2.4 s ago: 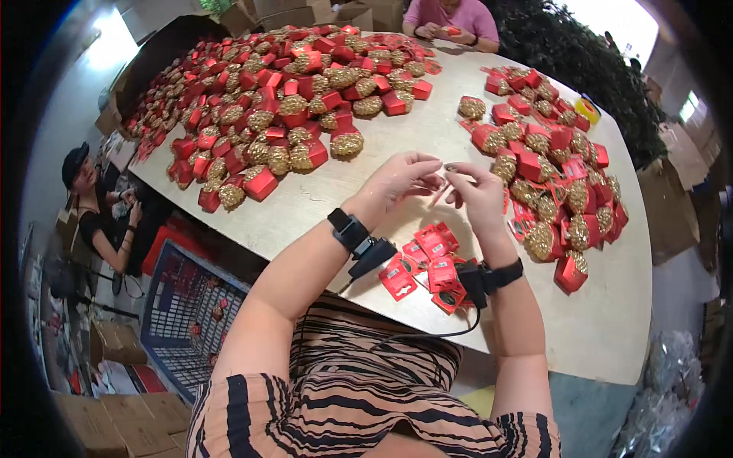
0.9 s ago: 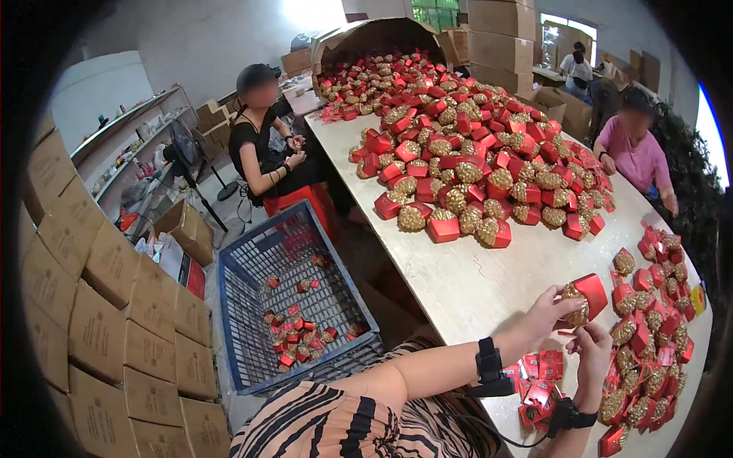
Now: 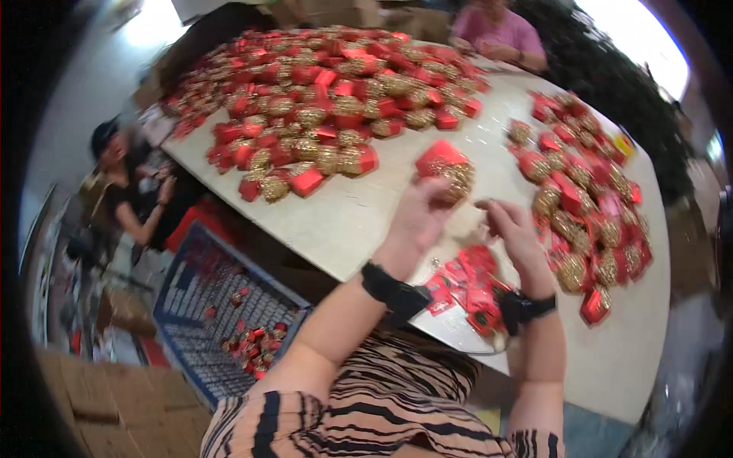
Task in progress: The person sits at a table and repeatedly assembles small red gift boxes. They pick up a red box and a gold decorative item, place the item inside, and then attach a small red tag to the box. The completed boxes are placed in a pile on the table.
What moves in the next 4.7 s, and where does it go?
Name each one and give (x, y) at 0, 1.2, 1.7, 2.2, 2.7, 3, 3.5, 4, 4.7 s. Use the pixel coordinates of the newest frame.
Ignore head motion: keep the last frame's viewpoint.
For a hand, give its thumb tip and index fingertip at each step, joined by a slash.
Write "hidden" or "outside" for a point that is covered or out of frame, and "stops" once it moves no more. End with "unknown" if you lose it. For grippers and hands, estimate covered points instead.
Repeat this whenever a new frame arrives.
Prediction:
red and gold fries-box ornament: (446, 172) (475, 182) (515, 178) hidden hidden hidden hidden hidden hidden
red and gold fries-box ornament: (357, 159) (357, 159) (357, 159) (357, 159) (357, 159) (357, 159) (357, 159) (380, 156) (473, 208)
small red hang tag: (486, 232) (483, 220) (517, 204) hidden hidden hidden hidden hidden hidden
small red hang tag: hidden hidden (483, 260) (481, 259) (478, 257) (491, 206) (474, 207) (495, 224) (499, 219)
left hand: (445, 179)/(450, 167) (464, 177)/(477, 167) (481, 176)/(481, 165) (462, 262)/(465, 243) (482, 252)/(474, 251) (467, 196)/(465, 201) (442, 197)/(439, 206) (385, 170)/(379, 142) (452, 181)/(473, 186)
right hand: (491, 204)/(478, 207) (501, 192)/(489, 211) (534, 184)/(520, 194) (571, 191)/(585, 178) (511, 216)/(510, 208) (487, 230)/(477, 224) (501, 221)/(495, 208) (511, 202)/(499, 193) (492, 218)/(486, 194)

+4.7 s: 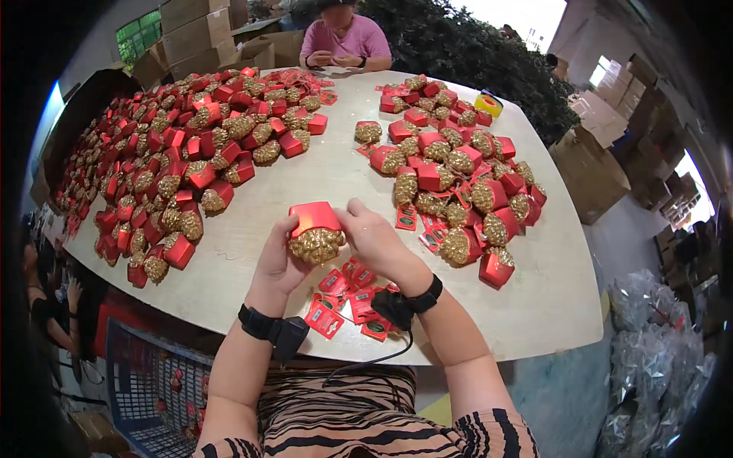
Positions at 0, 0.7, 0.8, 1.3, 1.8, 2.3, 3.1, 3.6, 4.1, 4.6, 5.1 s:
red and gold fries-box ornament: (315, 232) (315, 228) (305, 223) (306, 205) (313, 212) (317, 215) (315, 215) (318, 219) (424, 150) hidden hidden
small red hang tag: (346, 232) (350, 225) (351, 224) (343, 245) (349, 244) (351, 244) (348, 247) (344, 250) hidden hidden hidden
small red hang tag: hidden hidden hidden hidden hidden hidden hidden hidden hidden (358, 269) (332, 246)
left hand: (292, 213)/(317, 208) (297, 209)/(318, 203) (289, 203)/(306, 196) (291, 194)/(301, 185) (301, 199)/(308, 185) (310, 196)/(308, 185) (320, 206)/(305, 185) (325, 214)/(306, 191) (320, 222)/(309, 201) (344, 273)/(342, 259) (336, 227)/(338, 224)
right hand: (346, 230)/(333, 210) (347, 213)/(341, 218) (354, 200)/(342, 205) (350, 199)/(342, 220) (358, 193)/(352, 215) (361, 191)/(356, 215) (357, 193)/(351, 217) (354, 196)/(345, 218) (450, 154)/(447, 161) (384, 201)/(389, 185) (351, 226)/(337, 201)

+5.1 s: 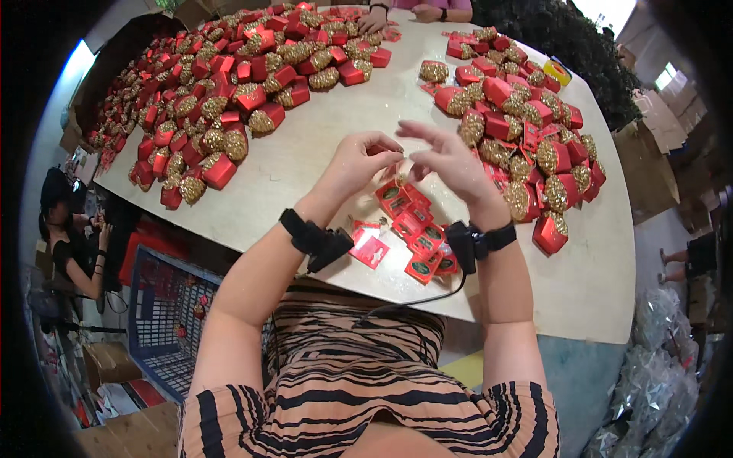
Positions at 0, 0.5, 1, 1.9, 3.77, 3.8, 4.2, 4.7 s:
red and gold fries-box ornament: (235, 142) (235, 142) (235, 142) (235, 142) (231, 120) (233, 115) (326, 126) (360, 130)
small red hang tag: (391, 174) (398, 174) (404, 143) (384, 156) (407, 159) (406, 157) (394, 155) (401, 154)
small red hang tag: (393, 198) (393, 198) (371, 185) (340, 154) (338, 193) (338, 193) (338, 193) hidden
left hand: (398, 155)/(400, 153) (383, 150)/(381, 135) (381, 198)/(387, 191) (326, 158)/(333, 163) (245, 126)/(233, 116) (245, 123)/(233, 110) (320, 129)/(334, 118) (350, 121)/(362, 115)
right hand: (415, 156)/(402, 129) (399, 152)/(390, 154) (445, 115)/(420, 115) (415, 129)/(394, 135) (405, 139)/(394, 145) (407, 139)/(394, 147) (399, 144)/(397, 160) (405, 137)/(403, 156)

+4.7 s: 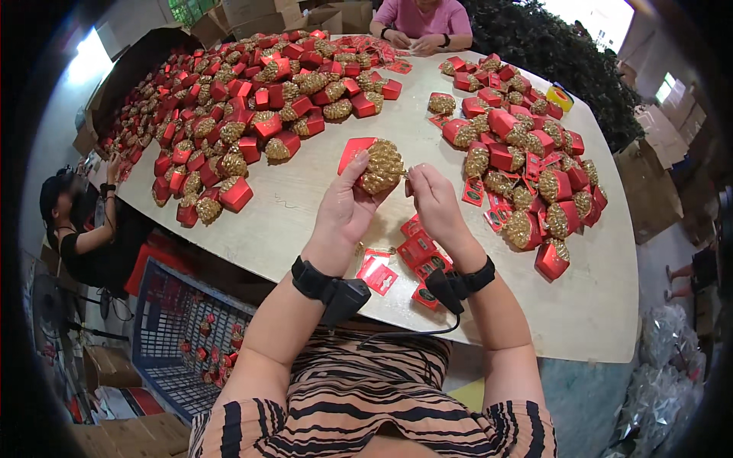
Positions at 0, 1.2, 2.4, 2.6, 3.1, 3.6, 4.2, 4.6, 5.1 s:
red and gold fries-box ornament: (337, 110) (337, 110) (337, 110) (337, 110) (337, 110) (337, 110) (373, 101) (379, 120) (379, 153)
small red hang tag: (409, 188) (404, 204) hidden hidden hidden hidden hidden hidden hidden
small red hang tag: hidden hidden (360, 214) (371, 201) (384, 179) (418, 178) (446, 162) (435, 171) (429, 174)
left hand: (361, 156)/(373, 149) (377, 163)/(366, 143) (355, 225)/(347, 210) (359, 205)/(358, 204) (367, 175)/(374, 176) (412, 179)/(417, 183) (377, 122)/(378, 102) (378, 129)/(375, 111) (357, 141)/(379, 144)
right hand: (413, 171)/(410, 189) (417, 166)/(411, 193) (436, 184)/(437, 168) (406, 212)/(399, 183) (417, 181)/(406, 180) (454, 153)/(443, 148) (464, 161)/(460, 146) (448, 163)/(440, 155) (440, 156)/(427, 157)

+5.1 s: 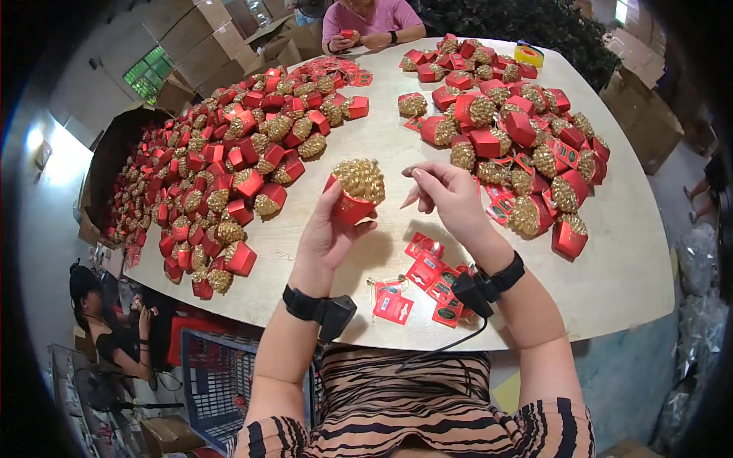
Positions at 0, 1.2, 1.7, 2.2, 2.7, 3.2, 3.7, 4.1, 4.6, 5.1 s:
red and gold fries-box ornament: (355, 190) (375, 204) (376, 206) (535, 83) hidden hidden hidden hidden hidden hidden
red and gold fries-box ornament: (353, 108) (353, 108) (353, 108) (353, 108) (353, 108) (353, 108) (353, 108) (353, 108) (363, 123) (375, 139)
small red hang tag: (410, 198) (409, 216) (407, 225) hidden hidden hidden hidden hidden hidden hidden
small red hang tag: (393, 307) (393, 307) (393, 307) (393, 307) (393, 307) (393, 307) (376, 273) (414, 227) hidden hidden
left hand: (331, 183)/(356, 176) (367, 189)/(375, 189) (377, 197)/(370, 190) (386, 256)/(376, 233) (369, 296)/(366, 267) (365, 278)/(362, 270) (370, 252)/(367, 247) (388, 210)/(381, 200) (371, 116)/(370, 94) (372, 144)/(372, 133)
right hand: (418, 171)/(406, 176) (413, 174)/(412, 193) (409, 177)/(408, 197) (533, 120)/(533, 118) (451, 174)/(448, 162) (420, 226)/(412, 214) (378, 247)/(357, 226) (402, 213)/(398, 214) (445, 193)/(435, 186) (429, 197)/(429, 189)

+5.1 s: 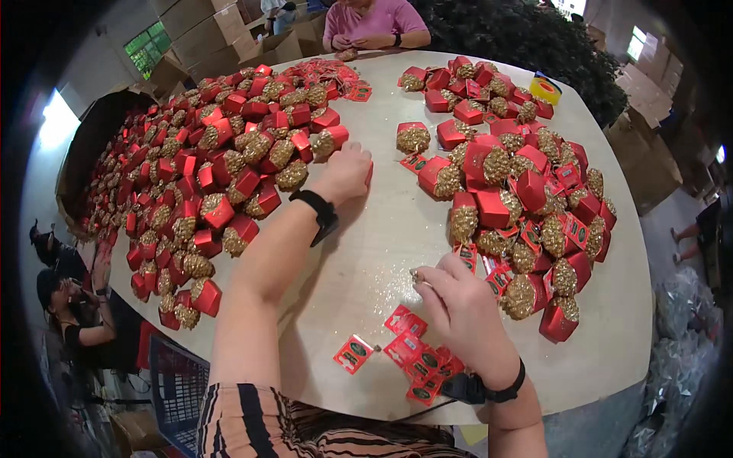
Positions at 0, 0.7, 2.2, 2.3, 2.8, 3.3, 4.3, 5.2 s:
red and gold fries-box ornament: (364, 174) (332, 273) (343, 320) (349, 315) (515, 146) hidden hidden hidden
red and gold fries-box ornament: (329, 141) (329, 141) (329, 141) (329, 141) (329, 141) (346, 167) (296, 290) (296, 290)
small red hang tag: (353, 354) (353, 354) (353, 354) (353, 354) (353, 354) (353, 354) (352, 352) (345, 335)
left hand: (360, 178)/(361, 164) (303, 233)/(331, 225) (352, 295)/(338, 259) (355, 293)/(339, 257) (349, 189)/(342, 154) (352, 182)/(352, 161) (354, 344)/(346, 334) (339, 318)/(340, 306)
right hand: (423, 289)/(424, 279) (395, 283)/(396, 280) (395, 275)/(399, 303) (399, 270)/(401, 299) (542, 209)/(551, 193) (525, 228)/(542, 197) (389, 337)/(381, 313) (382, 317)/(368, 301)

